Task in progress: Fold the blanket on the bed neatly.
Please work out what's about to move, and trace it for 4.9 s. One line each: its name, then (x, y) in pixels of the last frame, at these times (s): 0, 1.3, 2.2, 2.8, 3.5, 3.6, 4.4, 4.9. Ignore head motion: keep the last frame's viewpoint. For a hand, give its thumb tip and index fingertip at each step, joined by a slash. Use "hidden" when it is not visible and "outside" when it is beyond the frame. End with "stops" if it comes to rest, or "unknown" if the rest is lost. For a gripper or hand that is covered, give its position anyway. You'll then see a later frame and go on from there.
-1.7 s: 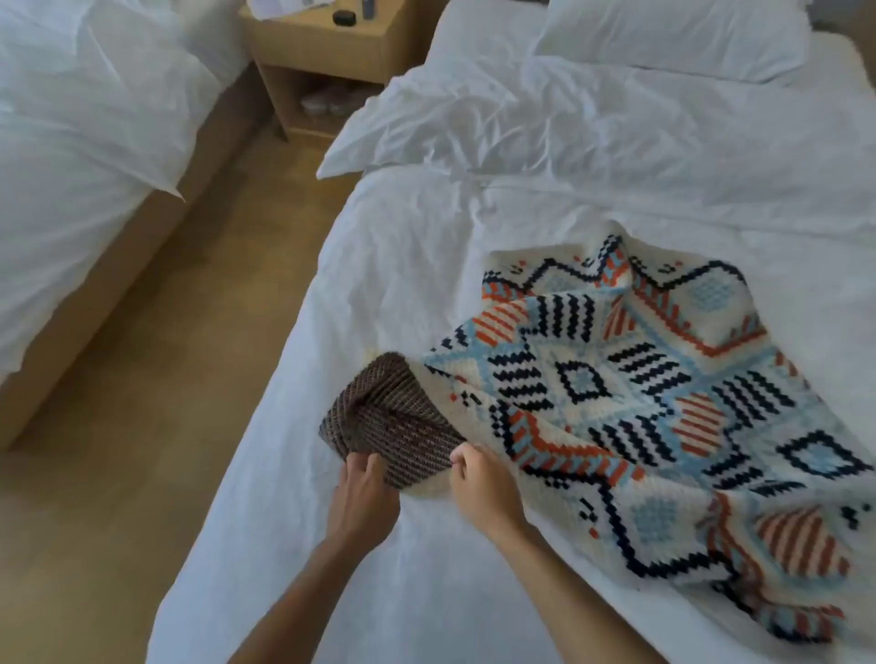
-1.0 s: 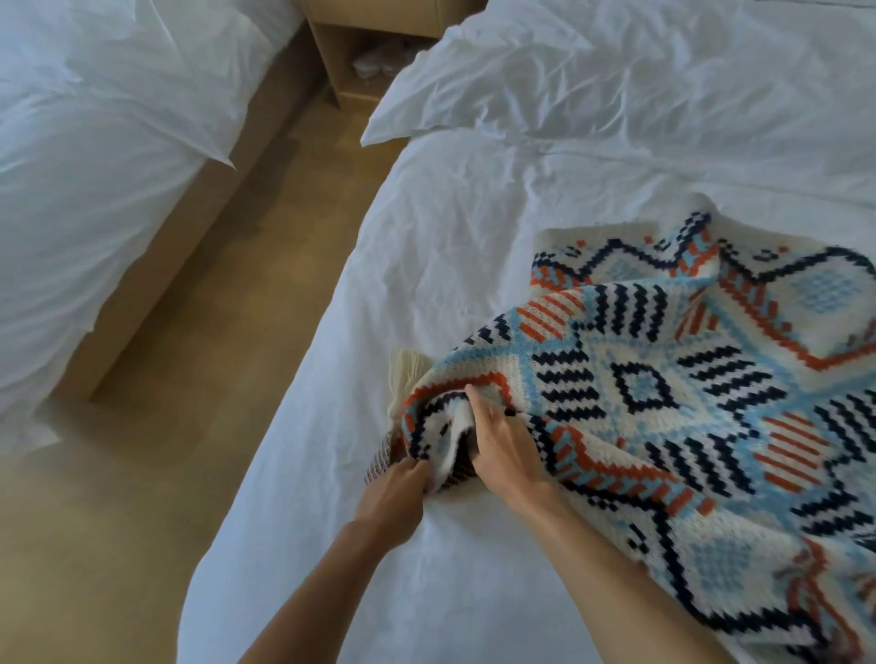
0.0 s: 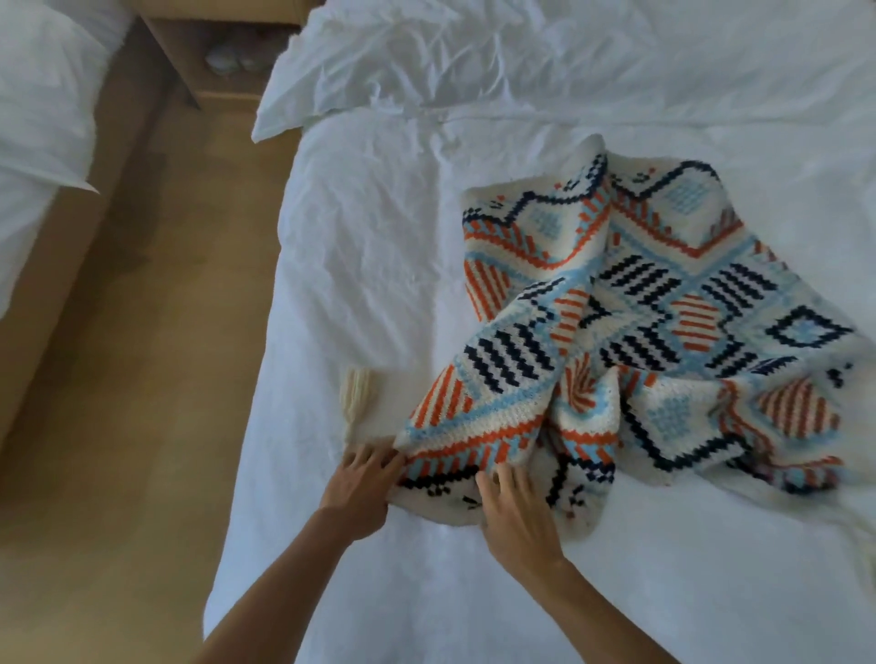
patterned knit blanket with tassels: (623, 335) (578, 382) (562, 374) (547, 380) (518, 358) (522, 353) (509, 326) (557, 327)
left hand: (387, 485)/(409, 439) (312, 616)/(305, 610) (318, 555)/(317, 531) (406, 492)/(399, 467) (310, 442)/(306, 433) (331, 423)/(321, 417) (351, 332)/(341, 333) (469, 367)/(470, 345)
right hand: (497, 546)/(488, 504) (489, 638)/(483, 608) (406, 452)/(393, 449) (446, 438)/(406, 420) (391, 346)/(364, 333) (399, 331)/(381, 326) (399, 282)/(378, 272) (491, 292)/(467, 280)

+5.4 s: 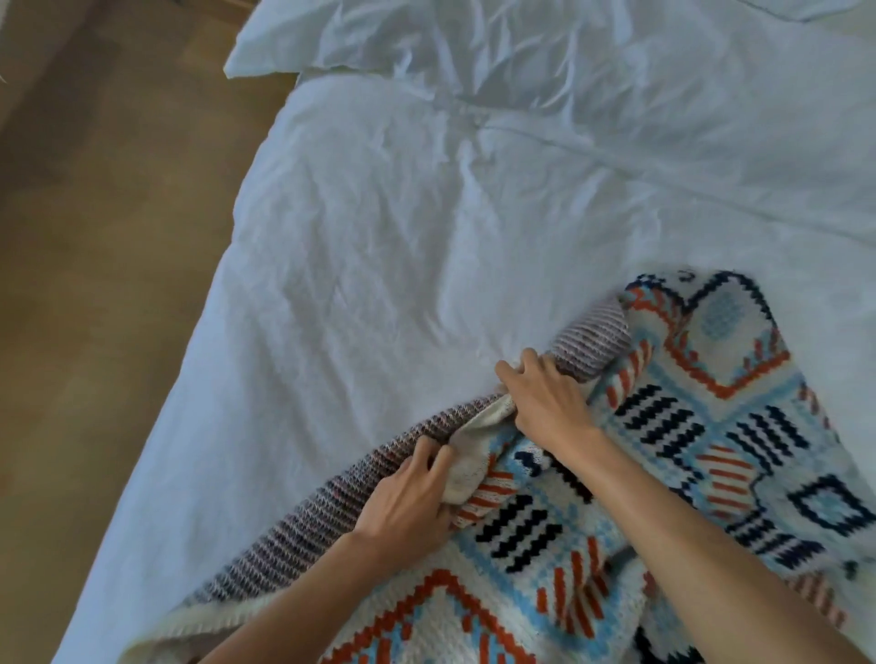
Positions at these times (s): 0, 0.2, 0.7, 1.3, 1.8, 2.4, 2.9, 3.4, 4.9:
patterned knit blanket with tassels: (602, 507) (603, 507) (523, 451) (481, 415) (490, 468) (509, 495) (509, 510) (558, 513) (633, 558)
left hand: (450, 491)/(457, 455) (432, 458)/(440, 453) (322, 379)/(321, 369) (220, 393)/(206, 402) (213, 569)/(169, 581) outside outside outside outside
right hand: (530, 399)/(502, 367) (527, 374)/(503, 348) (446, 281)/(431, 267) (339, 390)/(327, 355) outside/(376, 639) outside outside outside outside

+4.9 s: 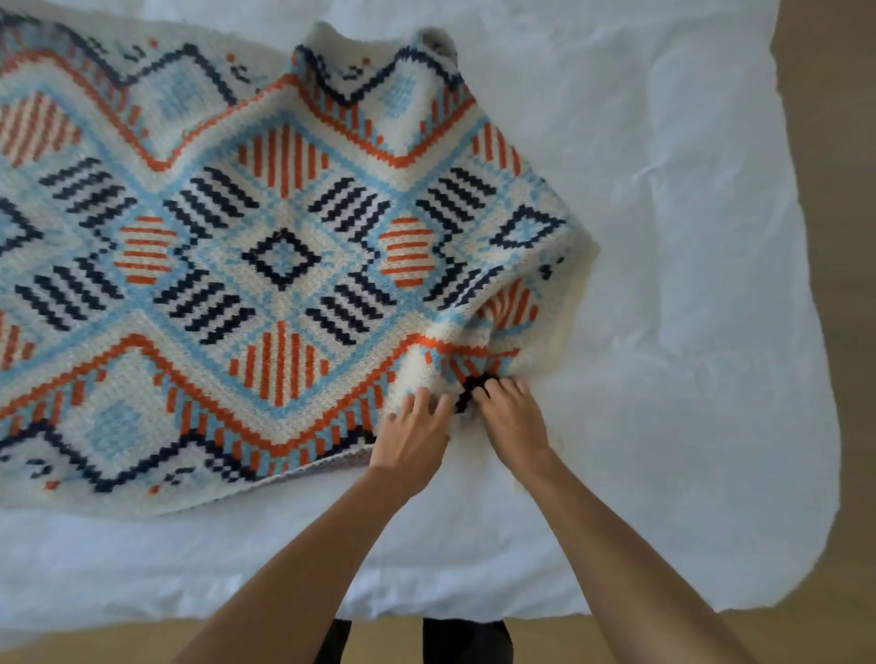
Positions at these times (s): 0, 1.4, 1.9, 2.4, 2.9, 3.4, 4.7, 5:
patterned knit blanket with tassels: (274, 260) (325, 283) (312, 273) (325, 244) (267, 253) (234, 270) (359, 184) (381, 185)
left hand: (441, 426)/(444, 397) (502, 502)/(503, 474) (460, 340)/(460, 325) (480, 188)/(474, 171) (372, 196)/(378, 146) (351, 269)/(312, 230) (491, 111)/(501, 67) (454, 96)/(477, 46)
right hand: (494, 429)/(486, 412) (630, 504)/(617, 491) (575, 334)/(567, 315) (502, 202)/(507, 189) (454, 251)/(452, 219) (408, 224)/(411, 204) (593, 149)/(617, 116) (573, 114)/(579, 59)

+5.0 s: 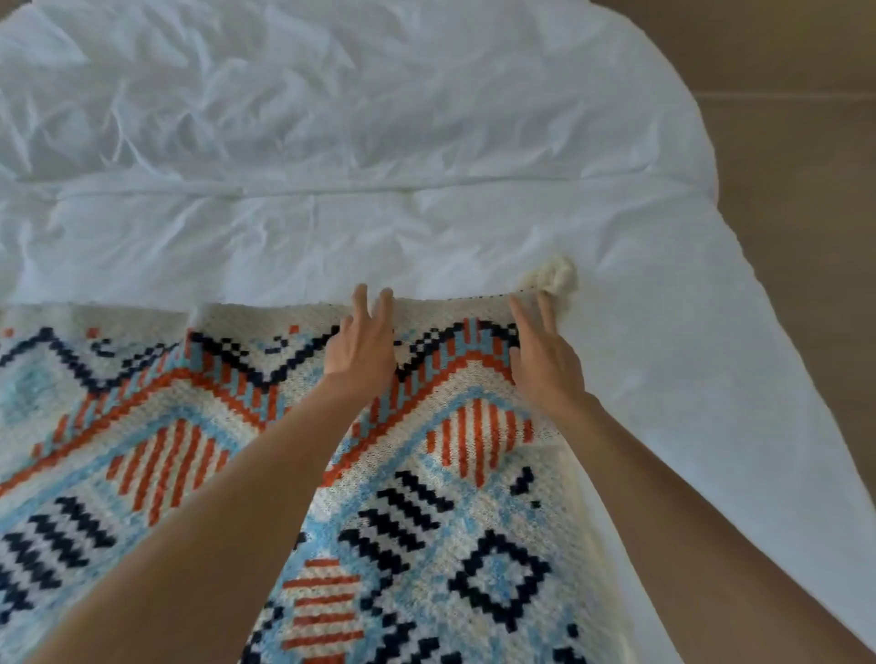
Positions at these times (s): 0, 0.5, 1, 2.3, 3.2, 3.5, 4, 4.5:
patterned knit blanket with tassels: (274, 486) (282, 482) (308, 508) (371, 630) outside outside outside outside
left hand: (368, 347)/(389, 291) (410, 330)/(426, 265) (551, 442)/(520, 400) (689, 623)/(664, 621) outside outside outside outside
right hand: (516, 348)/(511, 292) (543, 321)/(546, 267) (572, 534)/(588, 507) outside outside outside outside outside

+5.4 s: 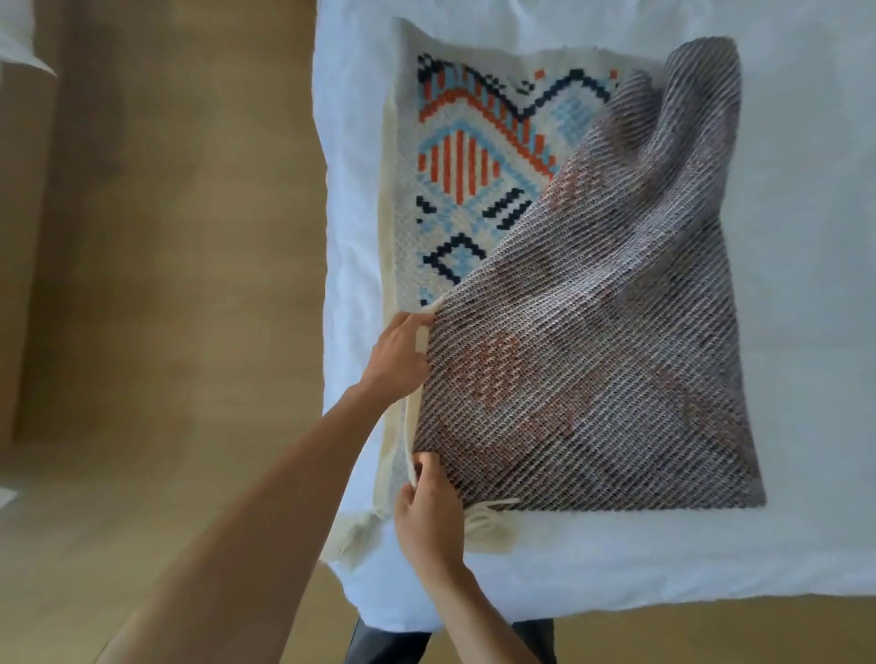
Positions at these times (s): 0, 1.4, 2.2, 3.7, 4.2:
patterned knit blanket with tassels: (568, 294) (559, 297) (559, 297) (544, 307) (539, 306)
left hand: (420, 350)/(432, 315) (338, 450)/(347, 439) (177, 218)/(187, 232) (599, 104)/(629, 121) (656, 108)/(638, 112)
right hand: (411, 476)/(409, 455) (423, 471)/(422, 448) (317, 339)/(324, 340) (540, 187)/(580, 200) (589, 216)/(580, 208)

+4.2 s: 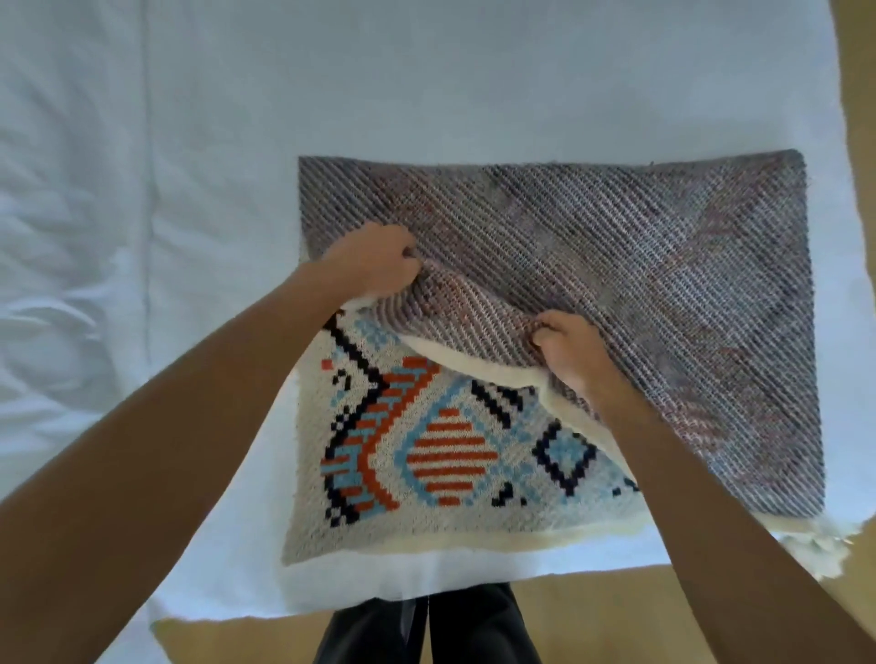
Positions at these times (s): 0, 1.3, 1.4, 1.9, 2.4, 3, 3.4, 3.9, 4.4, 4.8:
patterned knit blanket with tassels: (561, 342) (566, 338) (563, 340) (562, 339) (566, 341) (564, 331) (554, 327) (547, 322) (547, 323) (556, 332)
left hand: (412, 251)/(404, 266) (348, 419)/(330, 440) (345, 426)/(329, 443) (361, 446)/(351, 417) (291, 482)/(300, 440) (322, 534)/(296, 520) (301, 575)/(269, 562) (321, 539)/(313, 501) (310, 564)/(316, 521) (286, 560)/(294, 524)
right hand: (539, 328)/(524, 335) (453, 430)/(458, 446) (440, 438)/(447, 452) (431, 451)/(447, 466) (449, 487)/(444, 469) (439, 506)/(436, 476) (437, 506)/(438, 501) (420, 514)/(412, 499) (458, 543)/(438, 514) (442, 558)/(418, 536)

